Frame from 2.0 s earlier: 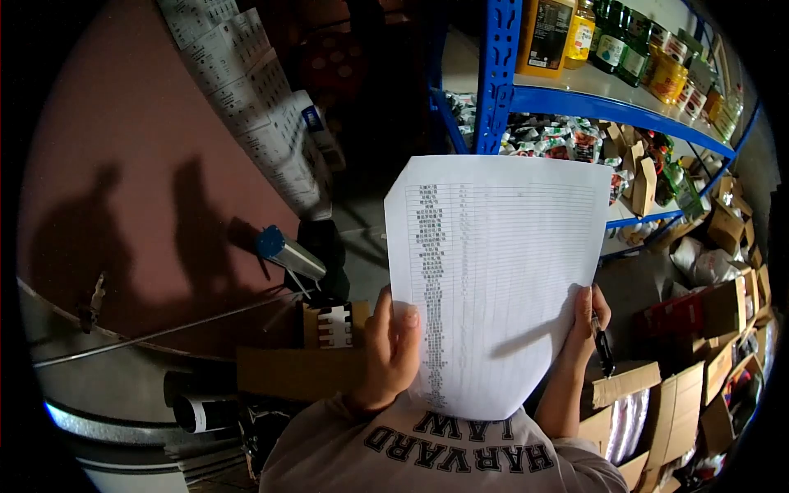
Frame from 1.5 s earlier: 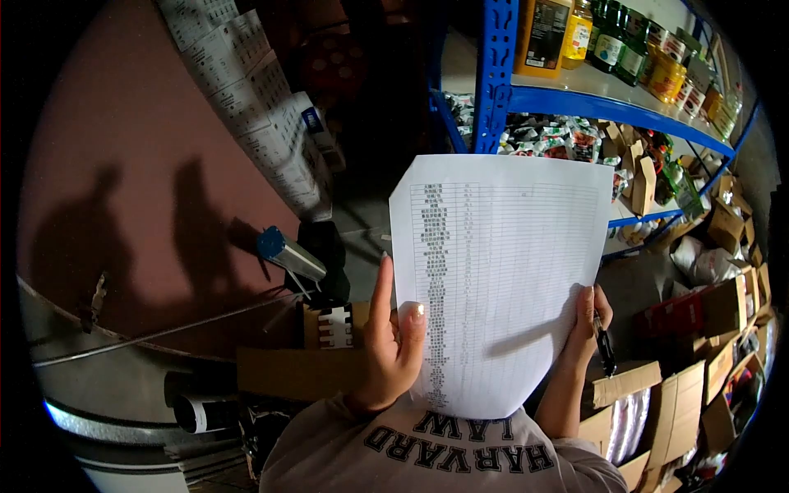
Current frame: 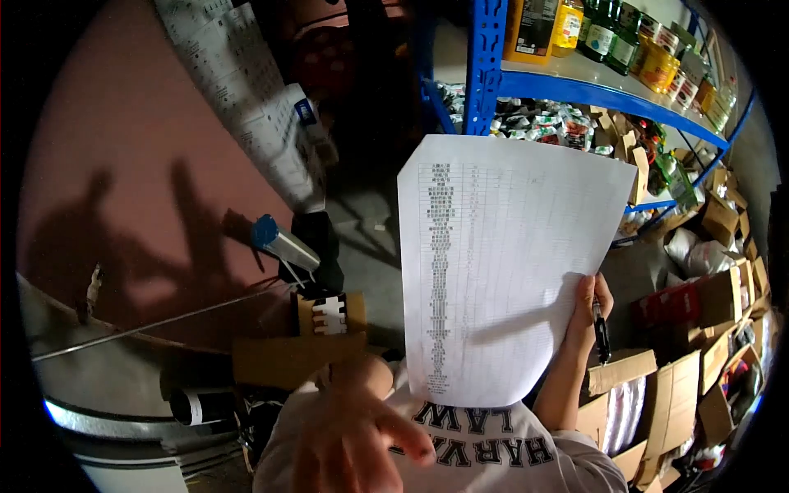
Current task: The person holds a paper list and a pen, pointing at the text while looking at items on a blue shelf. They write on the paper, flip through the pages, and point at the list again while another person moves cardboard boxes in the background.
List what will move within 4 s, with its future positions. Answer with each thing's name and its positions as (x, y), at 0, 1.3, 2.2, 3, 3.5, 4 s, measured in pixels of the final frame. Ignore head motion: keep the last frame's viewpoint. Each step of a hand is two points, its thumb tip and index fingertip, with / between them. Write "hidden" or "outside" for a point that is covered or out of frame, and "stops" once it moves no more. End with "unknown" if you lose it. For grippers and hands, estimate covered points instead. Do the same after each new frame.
stapled white paper list: (505, 265) (497, 271) (593, 331) (581, 335) (571, 343) (575, 350)
black pen: (600, 332) (593, 337) (641, 391) (616, 412) (606, 431) (601, 436)
left hand: (352, 492)/outside (415, 290)/(423, 290) (544, 326)/(535, 333) (535, 340)/(520, 359) (508, 364)/(492, 383) (503, 382)/(493, 385)
right hand: (588, 276)/(576, 288) (581, 276)/(576, 300) (644, 352)/(632, 366) (613, 374)/(604, 387) (605, 390)/(596, 406) (600, 399)/(589, 403)

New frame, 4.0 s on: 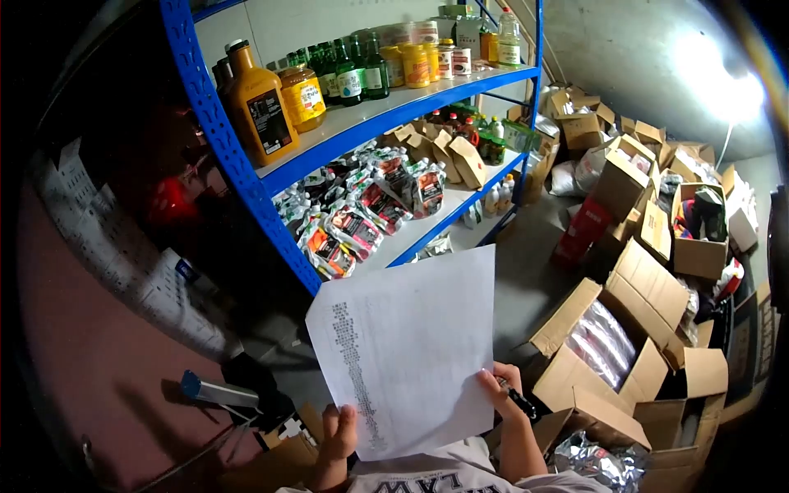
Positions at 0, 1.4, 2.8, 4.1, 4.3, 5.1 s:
stapled white paper list: (409, 350) (424, 367) (394, 363) (388, 370) (399, 370) (399, 367)
left hand: (348, 407)/(355, 414) (343, 398)/(382, 380) unknown
right hand: (480, 372)/(478, 381) (487, 383)/(486, 390) (471, 387)/(472, 393) (471, 388)/(470, 394) (473, 393)/(468, 391) (481, 388)/(483, 395)

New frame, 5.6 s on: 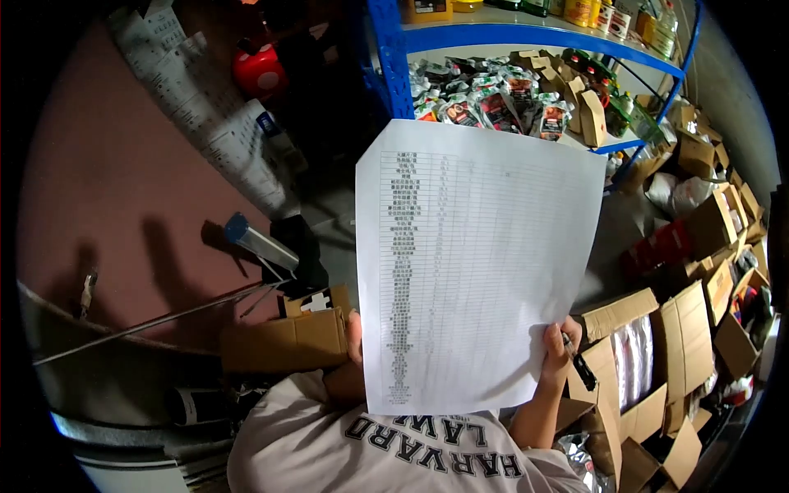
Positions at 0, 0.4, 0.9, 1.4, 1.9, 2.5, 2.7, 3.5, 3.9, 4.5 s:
stapled white paper list: (471, 269) (470, 267) (472, 264) (474, 263) (471, 263) (480, 268) (488, 275) (559, 318) (567, 332) (545, 307)
black pen: (579, 362) (576, 365) (576, 366) (578, 368) (574, 368) (550, 346) (535, 350) (543, 380) (548, 396) (541, 390)
right hand: (552, 324)/(548, 336) (550, 324)/(543, 335) (548, 325)/(540, 331) (551, 327)/(545, 337) (550, 322)/(545, 336) (555, 377)/(556, 323) (515, 345)/(537, 309) (580, 373)/(592, 313) (509, 392)/(593, 346) (532, 375)/(577, 315)

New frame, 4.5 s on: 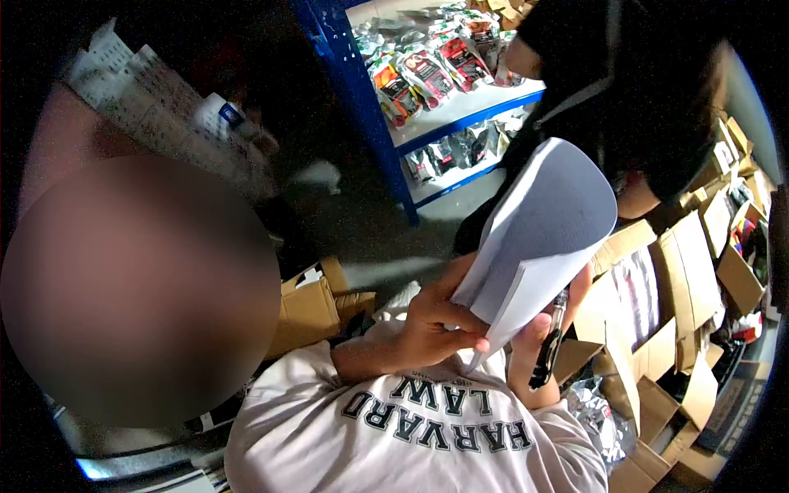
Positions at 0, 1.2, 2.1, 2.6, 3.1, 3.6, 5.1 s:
stapled white paper list: (540, 240) (429, 207) (456, 193) (490, 179) (520, 176) (513, 174) (640, 86)
black pen: (551, 338) (567, 266) (594, 288) (596, 290) (600, 274) (600, 261) (707, 221)
left hand: (486, 354)/(488, 337) (349, 225)/(376, 219) (367, 224)/(388, 204) (377, 198)/(385, 180) (440, 205)/(415, 148) (446, 172)/(449, 158) (612, 88)/(590, 117)
right hand: (537, 321)/(579, 247) (540, 239)/(539, 223) (574, 235)/(569, 240) (583, 238)/(579, 239) (584, 227)/(577, 231) (582, 212)/(574, 221) (694, 167)/(686, 167)

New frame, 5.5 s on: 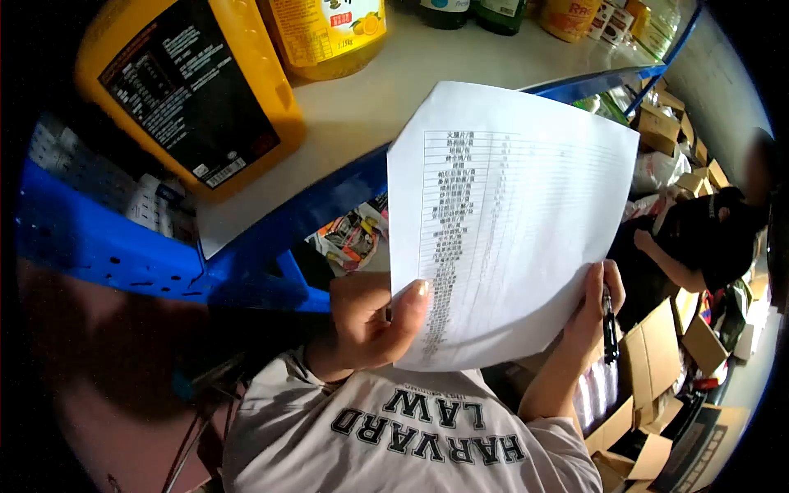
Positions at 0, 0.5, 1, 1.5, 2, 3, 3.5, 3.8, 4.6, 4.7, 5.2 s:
stapled white paper list: (503, 222) (460, 328) (506, 296) (485, 241) (472, 241) (439, 202) (444, 208) (457, 181) (463, 168) stops
black pen: (608, 323) (596, 336) (641, 316) (625, 285) (607, 280) (531, 255) (564, 186) (566, 163) (563, 146) (563, 145) (561, 138)
left hand: (424, 284)/(404, 311) (397, 466)/(391, 457) (455, 408)/(442, 388) (439, 360)/(426, 342) (442, 344)/(426, 314) (432, 304)/(432, 307) (448, 309)/(423, 293) (471, 259)/(458, 262) (512, 208)/(500, 209) (522, 204)/(505, 198) (543, 188)/(523, 183)
right hand: (598, 263)/(590, 277) (597, 317)/(589, 322) (642, 259)/(618, 252) (623, 224)/(599, 211) (651, 250)/(638, 210) (505, 267)/(494, 240) (532, 195)/(521, 167) (544, 179)/(529, 151) (540, 163)/(532, 143) (541, 160)/(533, 141) (540, 152)/(534, 137)

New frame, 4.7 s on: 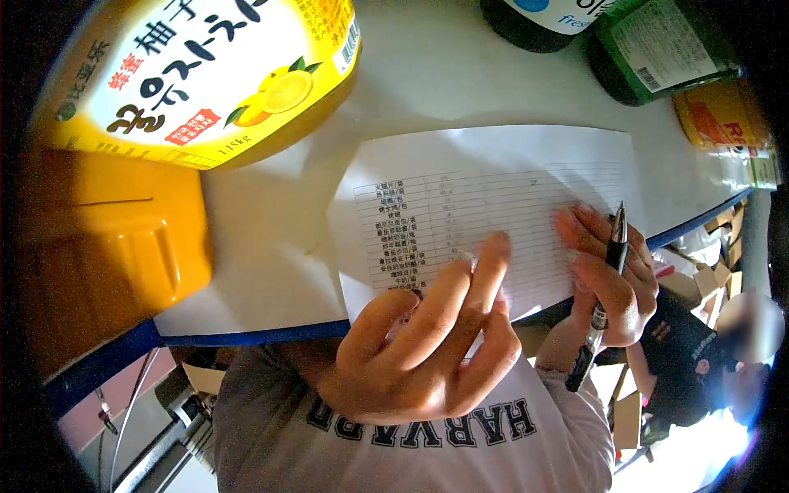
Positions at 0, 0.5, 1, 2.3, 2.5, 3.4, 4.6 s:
stapled white paper list: (483, 216) (493, 207) (393, 300) (485, 203) (483, 205) (504, 195) (495, 326)
black pen: (599, 299) (608, 289) (545, 300) (646, 197) (648, 195) (500, 316) (546, 412)
left hand: (490, 327)/(483, 305) (530, 320)/(519, 297) (426, 377)/(430, 358) (535, 302)/(534, 263) (539, 305)/(532, 268) (440, 298)/(440, 279) (396, 377)/(389, 350)
right hand: (568, 280)/(582, 259) (578, 270)/(590, 252) (529, 303)/(548, 302) (581, 161)/(605, 181) (595, 156)/(600, 149) (483, 299)/(505, 309) (560, 371)/(561, 359)

